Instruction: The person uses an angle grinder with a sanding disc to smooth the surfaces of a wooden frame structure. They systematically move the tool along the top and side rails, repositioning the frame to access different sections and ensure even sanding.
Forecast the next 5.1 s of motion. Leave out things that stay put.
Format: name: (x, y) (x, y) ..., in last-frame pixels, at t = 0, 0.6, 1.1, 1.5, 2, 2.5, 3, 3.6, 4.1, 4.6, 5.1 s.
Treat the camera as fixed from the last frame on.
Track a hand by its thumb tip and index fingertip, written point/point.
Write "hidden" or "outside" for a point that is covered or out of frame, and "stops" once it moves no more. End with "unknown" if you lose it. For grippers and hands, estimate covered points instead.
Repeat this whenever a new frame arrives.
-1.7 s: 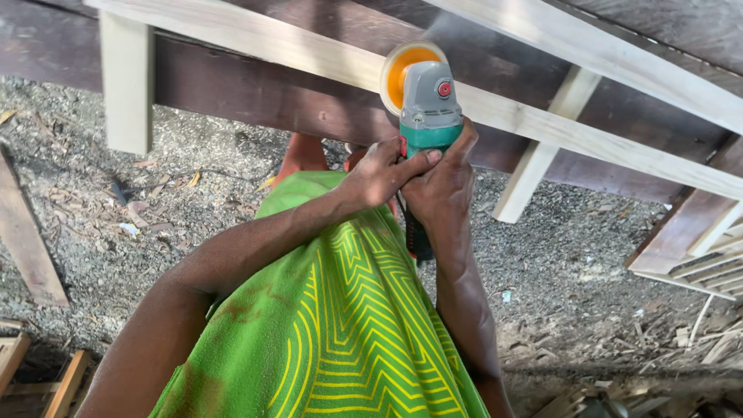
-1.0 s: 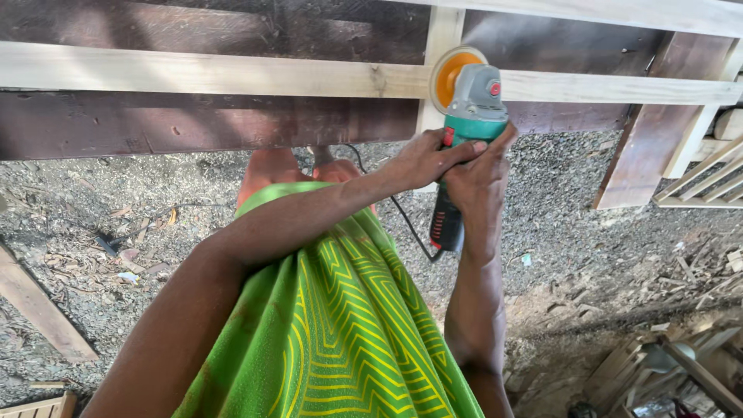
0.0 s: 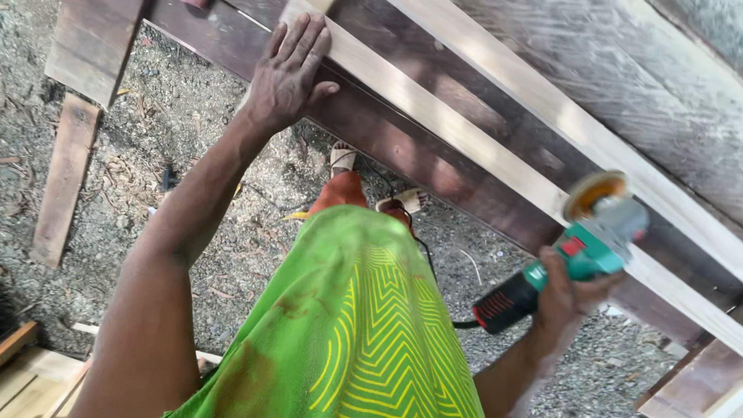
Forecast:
teal and gray angle grinder with orange sanding disc: (571, 258) (417, 108) (367, 77) (368, 78) (373, 92) (484, 178) (581, 237) (670, 338) (572, 231) (268, 142) (224, 125)
left hand: (333, 85)/(320, 30) (383, 118)/(396, 120) (363, 80)/(384, 91) (362, 88)/(381, 99) (376, 102)/(388, 110) (480, 189)/(485, 195) (584, 250)/(560, 254) (455, 129)/(466, 86) (436, 191)/(440, 173) (273, 161)/(300, 156) (220, 136)/(257, 135)
right hand: (549, 254)/(613, 241) (389, 122)/(447, 90) (360, 95)/(394, 51) (352, 103)/(395, 57) (351, 102)/(409, 65) (458, 178)/(518, 169) (560, 240)/(609, 243) (675, 339)/(719, 366) (540, 238)/(604, 218) (263, 161)/(273, 107) (223, 145)/(225, 91)

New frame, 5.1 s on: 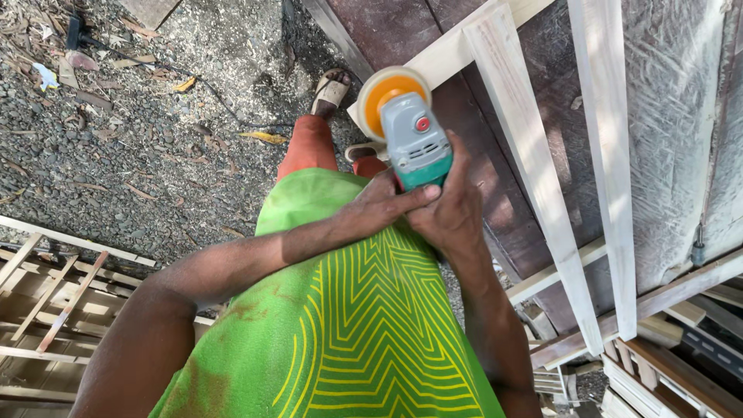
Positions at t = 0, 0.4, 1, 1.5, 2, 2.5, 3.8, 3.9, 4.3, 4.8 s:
teal and gray angle grinder with orange sanding disc: (419, 160) (432, 127) (385, 182) (409, 183) (459, 147) (473, 136) (504, 147) (511, 144) (537, 152) (495, 189)
left hand: (435, 194)/(440, 173) (440, 164)/(441, 153) (399, 211)/(405, 193) (424, 213)/(422, 197) (466, 181)/(456, 175) (484, 169)/(477, 158) (511, 181)/(492, 174) (515, 177)/(495, 172) (542, 187)/(520, 173) (508, 218)/(502, 193)
right hand: (410, 184)/(452, 129) (409, 153)/(460, 98) (384, 199)/(417, 149) (402, 197)/(441, 154) (442, 169)/(493, 118) (458, 163)/(513, 109) (489, 175)/(548, 121) (499, 168)/(558, 116) (520, 173)/(582, 130) (498, 215)/(545, 167)

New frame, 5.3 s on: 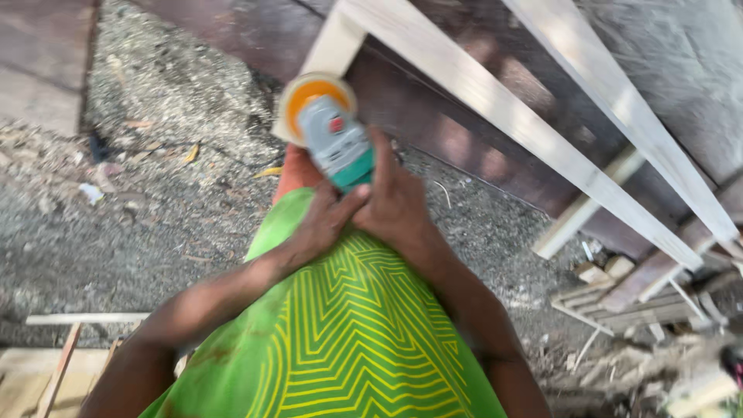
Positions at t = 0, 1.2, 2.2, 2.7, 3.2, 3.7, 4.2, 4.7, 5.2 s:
teal and gray angle grinder with orange sanding disc: (344, 159) (465, 256) (450, 196) (438, 210) (466, 180) (452, 172) (453, 205) (474, 181) (454, 206)
left hand: (365, 190)/(371, 171) (491, 286)/(488, 264) (469, 230)/(470, 224) (459, 242)/(461, 223) (485, 215)/(479, 215) (477, 208)/(471, 202) (474, 239)/(468, 228) (489, 220)/(484, 212) (475, 243)/(468, 227)
right hand: (355, 192)/(376, 124) (455, 278)/(494, 225) (439, 222)/(474, 168) (437, 236)/(462, 180) (446, 218)/(491, 149) (452, 203)/(489, 141) (445, 237)/(483, 176) (462, 219)/(508, 157) (453, 237)/(487, 181)

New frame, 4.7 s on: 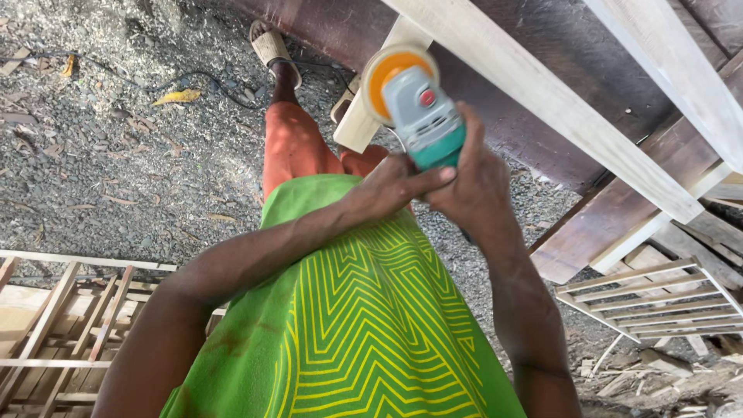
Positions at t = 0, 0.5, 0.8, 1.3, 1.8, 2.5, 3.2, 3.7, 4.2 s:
teal and gray angle grinder with orange sanding disc: (431, 135) (413, 163) (440, 133) (466, 141) (443, 201) (569, 337) (605, 293) (594, 293) (632, 280)
pale wooden frame with long rails: (441, 17) (441, 17) (441, 17) (441, 17) (441, 17) (441, 17) (509, 70) (497, 87) (478, 26)
left hand: (446, 176)/(446, 169) (433, 202)/(432, 186) (452, 170)/(449, 178) (476, 179)/(466, 184) (454, 240)/(443, 243) (496, 199)/(501, 128) (534, 150)/(561, 86) (529, 129)/(548, 98) (513, 157)/(529, 123)
right hand: (420, 177)/(464, 106) (413, 197)/(444, 134) (427, 178)/(471, 105) (444, 182)/(499, 120) (432, 233)/(477, 184) (569, 336)/(588, 326) (621, 297)/(609, 284) (611, 299)/(597, 285) (625, 281)/(643, 256)

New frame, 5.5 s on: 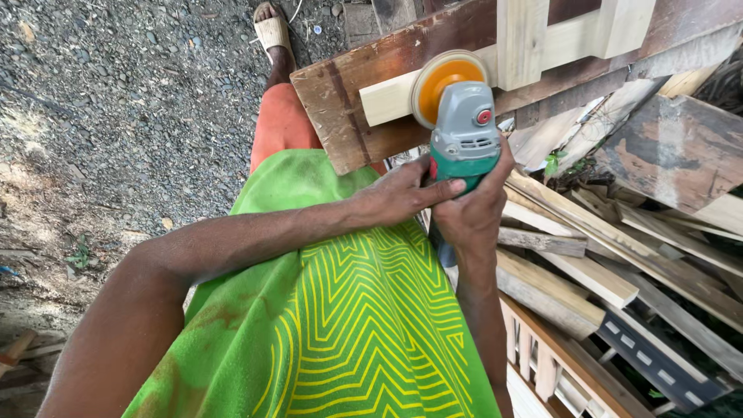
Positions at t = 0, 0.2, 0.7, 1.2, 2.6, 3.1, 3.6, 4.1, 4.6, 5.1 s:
teal and gray angle grinder with orange sanding disc: (463, 153) (412, 169) (469, 155) (445, 154) (373, 175) (406, 184) (485, 221) (471, 337) (452, 286) (482, 221)
pale wooden frame with long rails: (522, 41) (522, 41) (522, 41) (522, 41) (522, 41) (522, 41) (522, 41) (457, 18) outside outside
left hand: (457, 188)/(445, 168) (414, 201)/(412, 180) (469, 187)/(457, 170) (447, 189)/(440, 170) (384, 209)/(388, 189) (405, 218)/(400, 194) (416, 209)/(421, 184) (476, 94)/(531, 77) (509, 162)/(553, 157) (502, 125)/(584, 81)
right hand: (434, 172)/(500, 129) (397, 193)/(447, 140) (445, 176)/(508, 129) (432, 188)/(487, 129) (376, 209)/(410, 146) (389, 212)/(442, 156) (452, 223)/(520, 200) (475, 343)/(479, 322) (459, 288)/(455, 269) (493, 220)/(494, 207)

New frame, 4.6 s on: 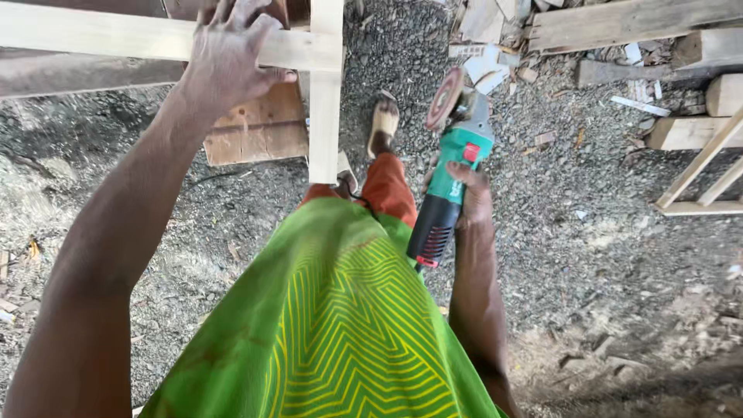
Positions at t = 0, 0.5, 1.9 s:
teal and gray angle grinder with orange sanding disc: (453, 170) (357, 117) (388, 90)
pale wooden frame with long rails: (174, 38) (111, 48) (181, 36)
left hand: (290, 81)/(280, 28) (244, 93)/(203, 2) (293, 26)/outside
right hand: (451, 164)/(439, 155) (347, 109)/(353, 95) (384, 62)/(377, 67)

